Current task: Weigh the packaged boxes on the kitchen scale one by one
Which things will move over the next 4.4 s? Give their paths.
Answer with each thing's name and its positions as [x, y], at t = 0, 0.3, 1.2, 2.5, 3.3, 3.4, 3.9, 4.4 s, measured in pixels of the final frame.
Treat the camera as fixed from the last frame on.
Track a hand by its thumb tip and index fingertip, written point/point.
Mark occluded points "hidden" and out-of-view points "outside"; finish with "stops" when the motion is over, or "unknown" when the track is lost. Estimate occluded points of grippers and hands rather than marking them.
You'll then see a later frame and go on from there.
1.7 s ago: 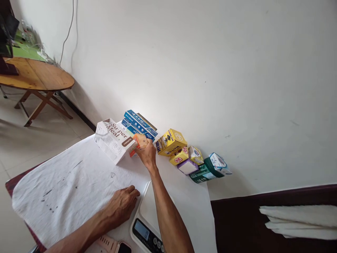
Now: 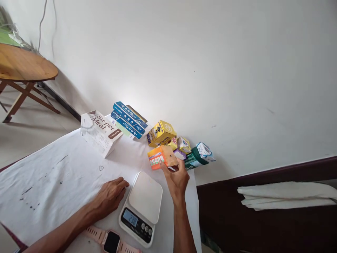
small orange box: [162, 157] [157, 150] stops
white Super Meal box: [101, 133] [101, 133] [102, 133] [172, 197] [167, 197] [167, 196] [163, 193] [163, 192]
left hand: [124, 188]/[129, 190] [124, 189]/[129, 191] [123, 189]/[125, 193] [122, 189]/[128, 189] [123, 190]/[128, 188] [124, 188]/[129, 187] [133, 172]/[139, 176] [134, 175]/[142, 173]
right hand: [163, 162]/[172, 158] [156, 151]/[165, 149] [103, 141]/[116, 133] [183, 216]/[195, 201] [170, 220]/[179, 201] [171, 218]/[178, 201] [169, 215]/[180, 200] [172, 211]/[185, 196]

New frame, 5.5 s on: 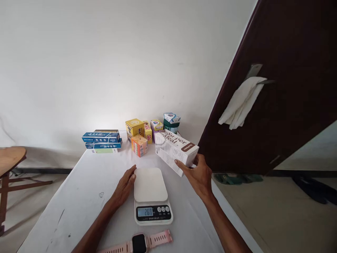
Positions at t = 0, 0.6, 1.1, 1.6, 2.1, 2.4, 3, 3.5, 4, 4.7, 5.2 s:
white Super Meal box: [175, 151] [163, 147] [163, 143] stops
blue toothpaste box: [101, 137] [101, 137] [101, 137] [101, 137] [101, 137] [101, 137] [101, 138] [140, 183] [137, 185] [180, 179] [169, 177]
left hand: [134, 174]/[136, 166] [134, 174]/[137, 167] [134, 175]/[137, 168] [134, 175]/[137, 169] [124, 171]/[130, 171] [123, 169]/[130, 171] [122, 168]/[129, 172] [115, 164]/[122, 165] [116, 165]/[124, 165] [117, 164]/[125, 167] [125, 170]/[131, 168]
right hand: [177, 160]/[189, 156] [161, 155]/[172, 153] [171, 148]/[172, 143] [167, 176]/[165, 171] [144, 168]/[151, 159] [105, 142]/[107, 135] [107, 143]/[112, 137] [151, 191]/[153, 181] [149, 196]/[146, 175] [186, 186]/[192, 179] [141, 165]/[144, 155]

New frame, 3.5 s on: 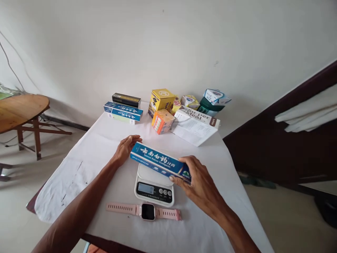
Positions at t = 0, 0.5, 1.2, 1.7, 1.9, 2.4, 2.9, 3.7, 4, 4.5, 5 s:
blue toothpaste box: [160, 162] [157, 164] [206, 169] [205, 177] stops
blue toothpaste box: [123, 111] [123, 111] [123, 111] [123, 111] [123, 111] [119, 112] [165, 150] [168, 169] [222, 169] [203, 162] [203, 162]
left hand: [133, 135]/[140, 138] [136, 136]/[142, 139] [137, 136]/[143, 140] [144, 144]/[149, 143] [144, 146]/[151, 145] [144, 144]/[151, 147] [138, 138]/[144, 141] [137, 137]/[144, 140] stops
right hand: [172, 173]/[176, 164] [167, 177]/[169, 156] [212, 178]/[219, 172] [167, 145]/[172, 135] [132, 123]/[133, 115] [122, 112]/[127, 111] [175, 160]/[180, 149] [175, 179]/[179, 163] [223, 181]/[236, 170] [199, 164]/[212, 149] [124, 121]/[126, 115]

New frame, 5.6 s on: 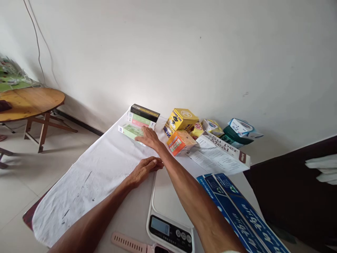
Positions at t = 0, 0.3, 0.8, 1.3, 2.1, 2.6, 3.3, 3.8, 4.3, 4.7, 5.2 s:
light green box: [134, 133] [161, 144] [179, 197] [189, 202] [257, 215] stops
black and gold box: [145, 112] [145, 112] [145, 112] [145, 112] [145, 112] [144, 111] [155, 116] [174, 195] [175, 196] [285, 205] [276, 207]
left hand: [159, 159]/[165, 162] [157, 159]/[162, 162] [155, 154]/[163, 160] [159, 158]/[167, 164] [160, 159]/[166, 164] [156, 156]/[165, 163] [157, 156]/[165, 163] [157, 155]/[164, 162] [161, 157]/[165, 162] [160, 158]/[164, 163] [161, 160]/[166, 164]
right hand: [137, 138]/[140, 131] [166, 156]/[173, 147] [188, 218]/[195, 200] [202, 224]/[211, 206] [272, 222]/[305, 207] [147, 115]/[150, 108] [154, 124]/[159, 117] [180, 208]/[183, 192] [190, 219]/[194, 200] [308, 235]/[331, 221] outside/[316, 243]

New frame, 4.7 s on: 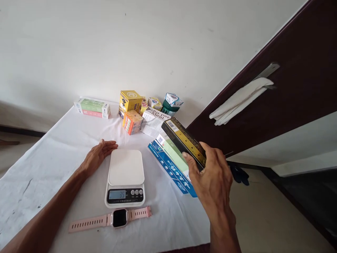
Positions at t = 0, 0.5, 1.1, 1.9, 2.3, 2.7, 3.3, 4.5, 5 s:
light green box: [93, 105] [93, 105] [93, 105] [90, 106] [91, 107] [115, 140] [111, 169] [140, 165] hidden
left hand: [107, 140]/[115, 143] [107, 141]/[117, 144] [104, 143]/[112, 148] [93, 139]/[103, 146] [95, 138]/[104, 147] [84, 134]/[97, 137] [82, 132]/[96, 137] [91, 138]/[105, 142] [90, 135]/[106, 141]
right hand: [186, 153]/[197, 141] [179, 168]/[190, 156] [130, 176]/[131, 171] [91, 110]/[96, 104] [91, 112]/[96, 106] [115, 148]/[122, 137] [115, 178]/[124, 153] [128, 159]/[136, 146] [94, 115]/[96, 110]

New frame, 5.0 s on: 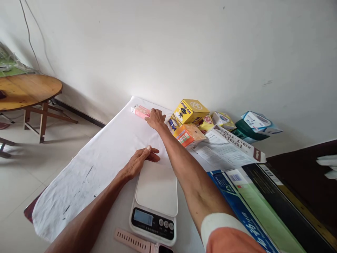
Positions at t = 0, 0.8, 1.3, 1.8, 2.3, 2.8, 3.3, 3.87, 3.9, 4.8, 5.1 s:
pink floral box: [144, 112] [172, 178] [165, 187] [208, 198] [237, 225] [224, 215] [166, 190] [166, 191] [166, 191] [134, 120] [136, 129]
left hand: [152, 145]/[161, 153] [143, 139]/[157, 150] [134, 135]/[151, 146] [137, 135]/[154, 147] [144, 139]/[157, 151] [147, 143]/[159, 153] [133, 137]/[153, 147] [137, 138]/[156, 150] [137, 138]/[156, 150] [161, 159]/[163, 163] [162, 159]/[162, 165]
right hand: [147, 118]/[149, 113] [184, 196]/[187, 181] [170, 201]/[181, 175] [207, 219]/[222, 200] [233, 239]/[256, 224] [218, 226]/[236, 209] [170, 205]/[175, 185] [169, 203]/[174, 182] [170, 202]/[174, 182] [137, 128]/[139, 119] [161, 141]/[167, 130]

